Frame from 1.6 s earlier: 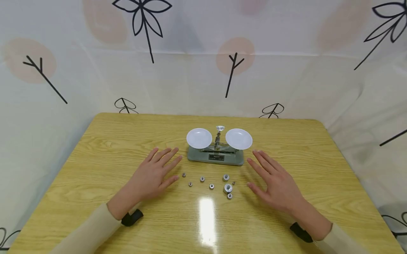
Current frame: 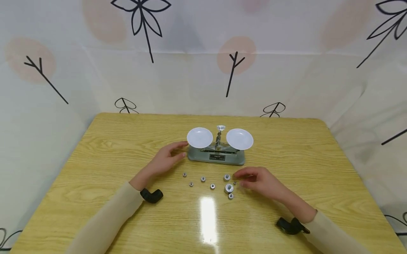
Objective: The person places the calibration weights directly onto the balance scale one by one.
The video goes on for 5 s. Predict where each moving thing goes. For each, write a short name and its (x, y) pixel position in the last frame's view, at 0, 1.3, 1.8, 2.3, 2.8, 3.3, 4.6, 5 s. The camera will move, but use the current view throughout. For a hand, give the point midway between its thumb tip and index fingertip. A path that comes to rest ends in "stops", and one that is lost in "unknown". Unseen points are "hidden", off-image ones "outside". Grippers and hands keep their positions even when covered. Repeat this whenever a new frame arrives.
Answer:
tiny silver calibration weight: (235, 183) (234, 183) (234, 184) (235, 180) (240, 176) (244, 168) (239, 133) (236, 134)
right hand: (243, 181) (238, 186) (239, 186) (242, 183) (247, 178) (250, 169) (245, 133) (243, 134)

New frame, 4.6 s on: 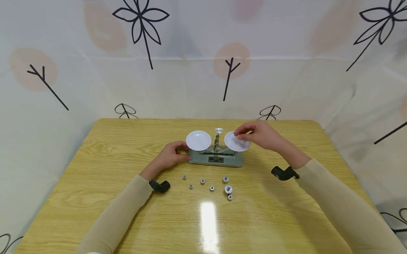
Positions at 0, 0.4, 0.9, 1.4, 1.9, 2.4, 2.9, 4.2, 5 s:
right hand: (242, 137) (240, 137) (238, 141) (237, 141) (240, 139) (244, 142) (249, 149) (239, 174) (233, 180)

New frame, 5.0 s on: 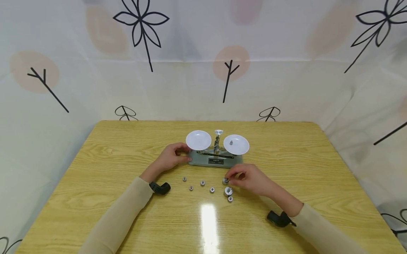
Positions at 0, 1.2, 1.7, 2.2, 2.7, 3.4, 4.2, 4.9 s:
medium silver calibration weight: (226, 181) (226, 181) (226, 181) (227, 179) (228, 177) (232, 173) (237, 162) (241, 148)
right hand: (233, 182) (230, 184) (230, 184) (230, 182) (232, 180) (236, 177) (240, 165) (244, 151)

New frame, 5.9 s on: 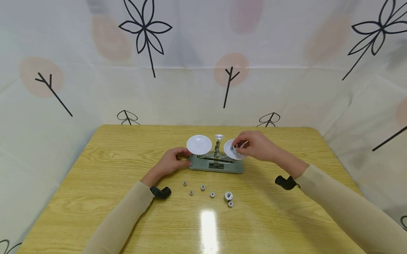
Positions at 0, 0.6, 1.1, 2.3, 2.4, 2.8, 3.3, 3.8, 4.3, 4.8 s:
right hand: (241, 150) (240, 150) (242, 148) (245, 154) (245, 155) (246, 160) (245, 169) (241, 178) (236, 187) (232, 198)

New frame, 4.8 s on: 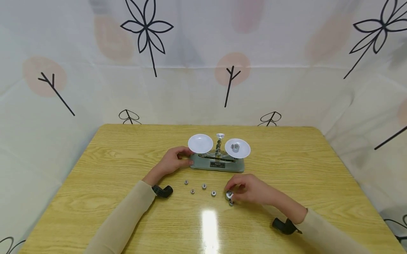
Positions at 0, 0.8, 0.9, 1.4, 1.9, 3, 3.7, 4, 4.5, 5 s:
large silver calibration weight: (230, 195) (230, 195) (230, 195) (230, 196) (231, 193) (233, 191) (237, 188) (239, 185) (243, 181) (246, 175)
right hand: (234, 196) (233, 199) (233, 199) (235, 199) (234, 198) (238, 193) (241, 190) (242, 188) (247, 184) (251, 179)

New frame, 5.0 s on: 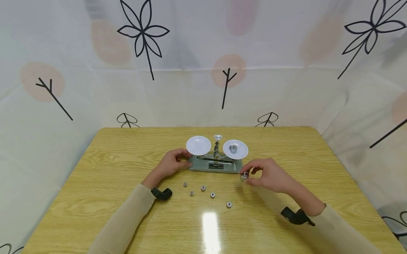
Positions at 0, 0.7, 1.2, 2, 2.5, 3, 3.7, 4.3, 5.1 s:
large silver calibration weight: (244, 176) (249, 163) (249, 155) (245, 150) (242, 151) (240, 148) (238, 146) stops
right hand: (249, 179) (254, 167) (253, 157) (250, 152) (248, 152) (246, 150) (244, 147) (244, 145) (254, 148)

